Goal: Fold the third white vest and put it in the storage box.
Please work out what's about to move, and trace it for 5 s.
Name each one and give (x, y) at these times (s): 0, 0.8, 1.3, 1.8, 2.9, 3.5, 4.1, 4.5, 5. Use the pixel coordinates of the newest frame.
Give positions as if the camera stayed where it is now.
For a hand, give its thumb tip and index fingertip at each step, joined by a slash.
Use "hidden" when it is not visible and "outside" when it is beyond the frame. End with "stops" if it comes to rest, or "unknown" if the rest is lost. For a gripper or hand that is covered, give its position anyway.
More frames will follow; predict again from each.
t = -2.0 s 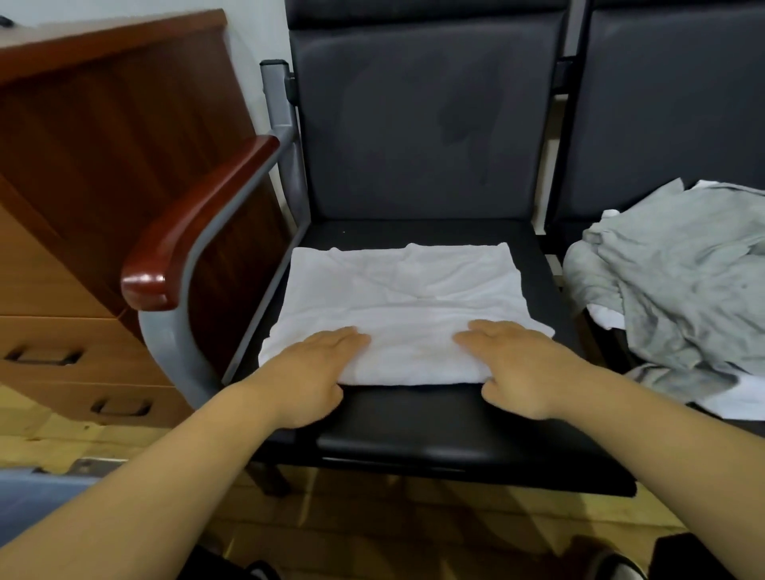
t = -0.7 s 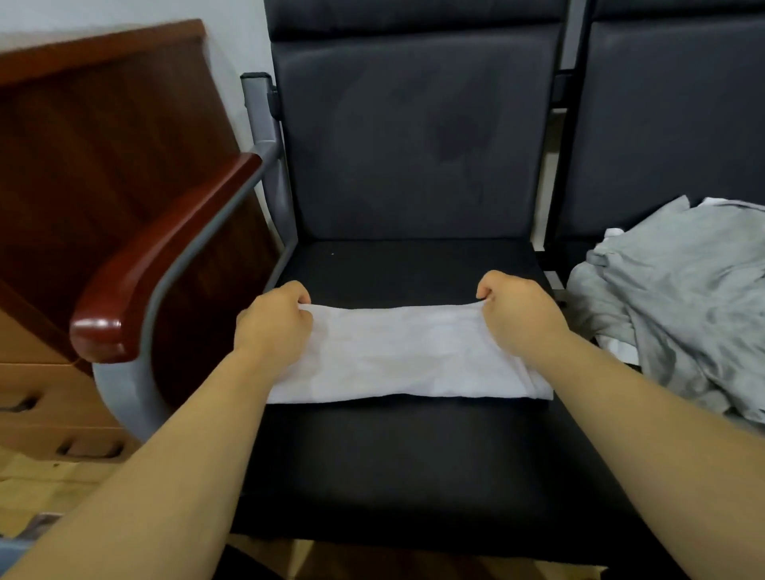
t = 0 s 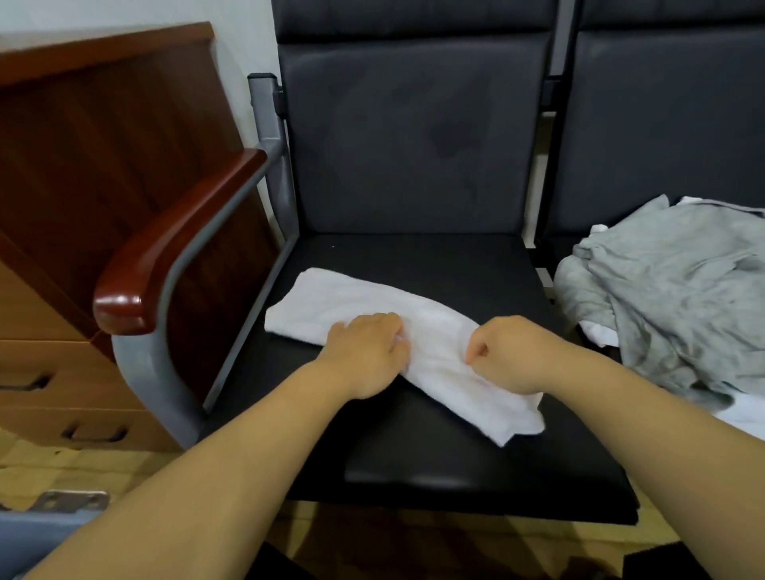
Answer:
white vest: (412, 342) (448, 381) (446, 390) (430, 384) (424, 375) outside outside outside outside
left hand: (404, 337)/(398, 343) (425, 480)/(451, 461) (377, 384)/(374, 392) (359, 298)/(364, 293) (383, 382)/(371, 382) (20, 384)/(7, 383) outside outside outside
right hand: (483, 359)/(484, 376) (482, 506)/(473, 442) (492, 397)/(492, 406) (470, 320)/(455, 319) (424, 345)/(441, 334) (109, 337)/(106, 294) outside outside/(16, 554) outside

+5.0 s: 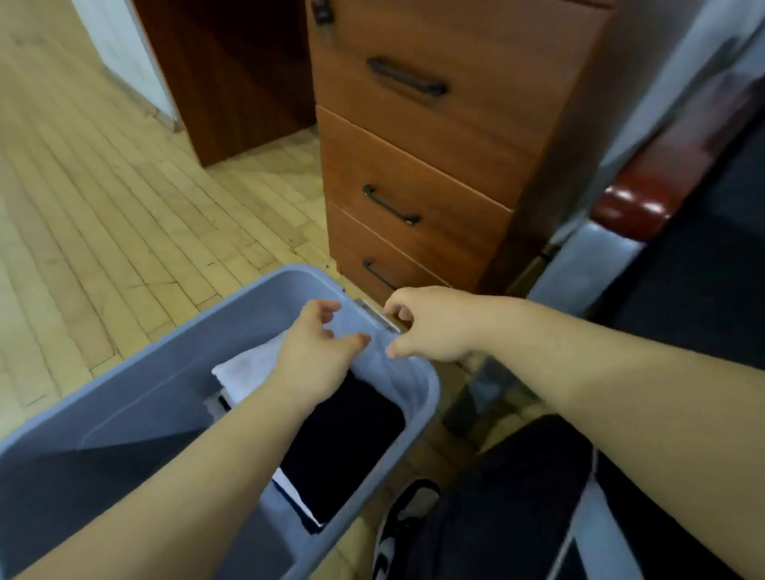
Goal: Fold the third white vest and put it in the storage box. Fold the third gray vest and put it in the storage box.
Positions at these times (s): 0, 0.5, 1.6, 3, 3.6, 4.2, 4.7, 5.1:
left hand: (364, 329)/(338, 301) outside outside unknown
right hand: (383, 348)/(383, 304) outside outside unknown

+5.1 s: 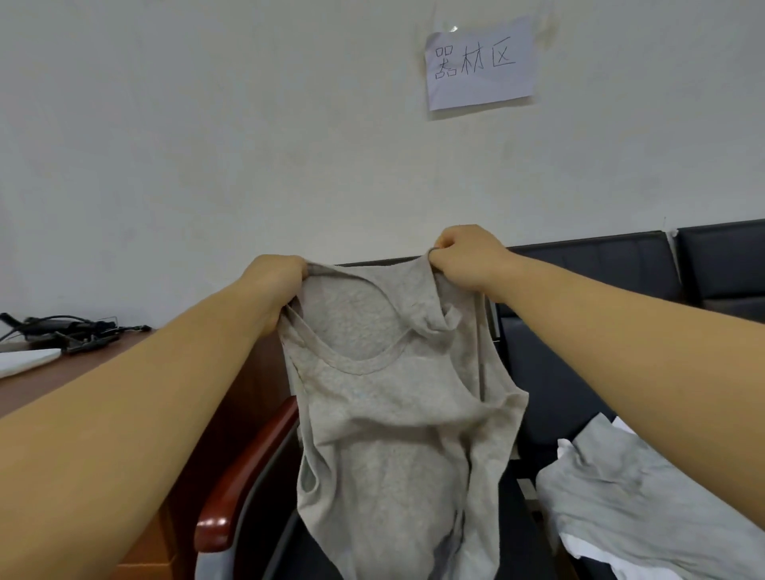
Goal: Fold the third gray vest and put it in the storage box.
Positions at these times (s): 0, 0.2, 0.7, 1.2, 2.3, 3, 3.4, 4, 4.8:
gray vest: (400, 425) (385, 425) (387, 435) (395, 458) (401, 442) (405, 447) (417, 442) (406, 417) (392, 410)
left hand: (298, 276)/(302, 279) (312, 297)/(313, 296) (335, 300)/(335, 298) (297, 343)/(306, 350) (321, 343)/(312, 328) (292, 317)/(294, 318) (320, 312)/(327, 313) (333, 319)/(337, 310) (315, 307)/(322, 294)
right hand: (434, 254)/(437, 262) (452, 269)/(428, 266) (430, 347)/(433, 338) (459, 331)/(461, 346) (427, 311)/(428, 315) (426, 331)/(421, 322) (431, 335)/(428, 324) (426, 312)/(422, 316) (429, 313)/(422, 307)

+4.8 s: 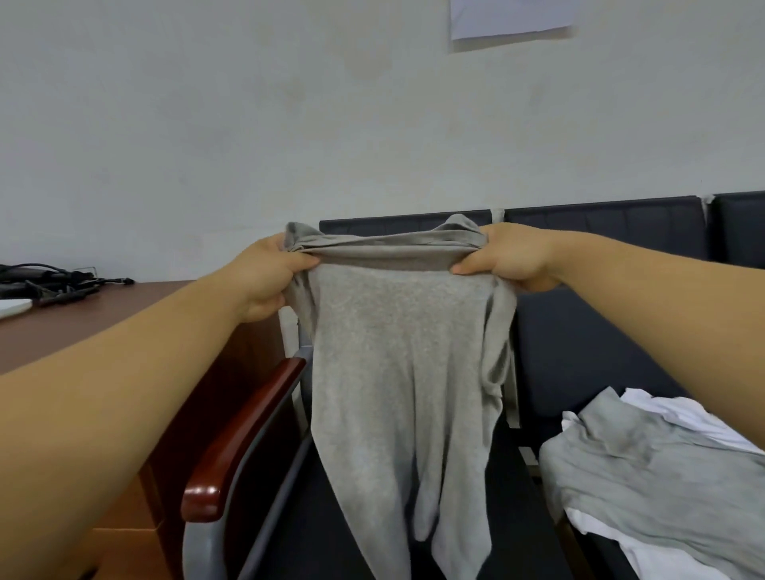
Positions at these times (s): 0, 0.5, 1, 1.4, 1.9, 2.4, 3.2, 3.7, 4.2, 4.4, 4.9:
gray vest: (404, 383) (400, 399) (401, 361) (403, 360) (413, 510) outside outside outside outside outside (397, 578)
left hand: (317, 261)/(326, 247) (331, 291)/(303, 303) (343, 265)/(325, 263) (355, 368)/(328, 359) outside outside outside outside (322, 573)/outside outside (292, 567)/(288, 567)
right hand: (451, 273)/(443, 266) (442, 287)/(481, 292) (442, 251)/(457, 243) (451, 350)/(471, 341) outside outside outside outside outside outside/(407, 574) (382, 561)/(373, 547)

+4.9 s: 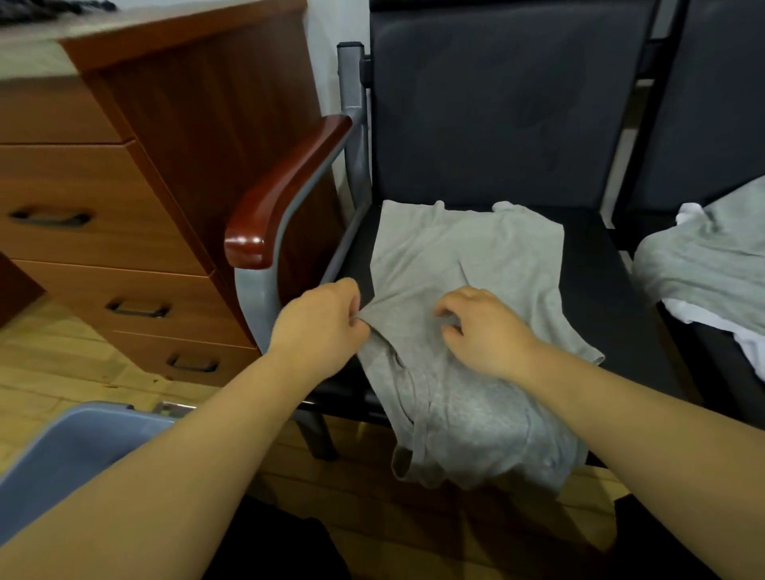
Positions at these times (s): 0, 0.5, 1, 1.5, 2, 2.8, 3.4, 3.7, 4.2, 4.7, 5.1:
gray vest: (466, 338) (452, 343) (450, 354) (469, 362) (470, 346) (472, 306) (475, 290) (479, 273) (476, 276) (499, 280) (486, 310)
left hand: (353, 317)/(349, 316) (341, 346)/(337, 342) (321, 362)/(323, 356) (350, 396)/(368, 382) (405, 274)/(400, 282) (394, 177)/(390, 176) (393, 177)/(385, 171) (378, 121)/(373, 119) (377, 144)/(375, 151) (390, 159)/(375, 170) (402, 194)/(382, 184)
right hand: (447, 324)/(437, 313) (432, 337)/(423, 313) (477, 356)/(481, 338) (521, 359)/(528, 364) (515, 270)/(510, 276) (566, 190)/(570, 188) (576, 165)/(586, 162) (597, 122)/(606, 123) (594, 178)/(596, 178) (594, 165)/(617, 177) (571, 201)/(585, 216)

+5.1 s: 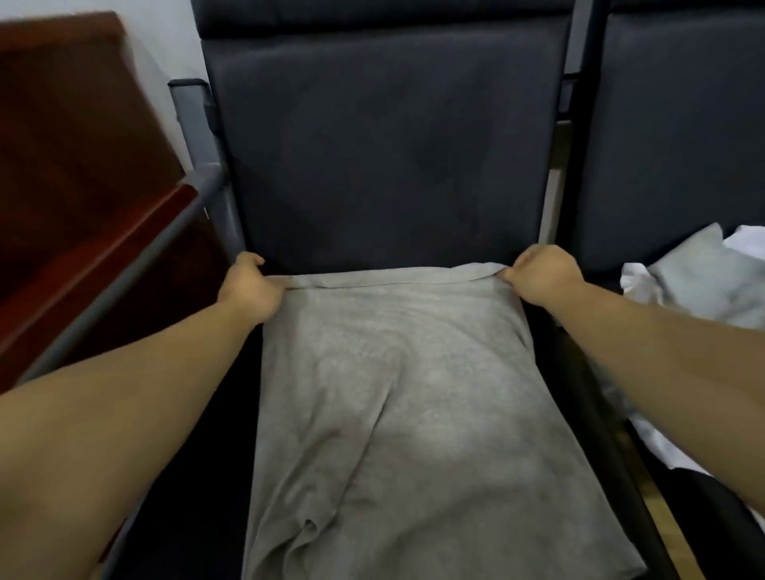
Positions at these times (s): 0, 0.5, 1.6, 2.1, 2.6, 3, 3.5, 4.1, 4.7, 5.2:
gray vest: (412, 431) (408, 539) outside outside outside outside (394, 534) (391, 452) outside outside
left hand: (286, 277)/(261, 263) (319, 556)/(305, 512) (180, 526)/(196, 521) outside outside outside (294, 512)/(314, 494) outside/(323, 550) outside (139, 503)/(168, 513)
right hand: (500, 272)/(519, 290) (484, 504)/(484, 486) outside outside outside outside (485, 518)/(454, 536) outside/(433, 533) outside (544, 495)/(532, 511)

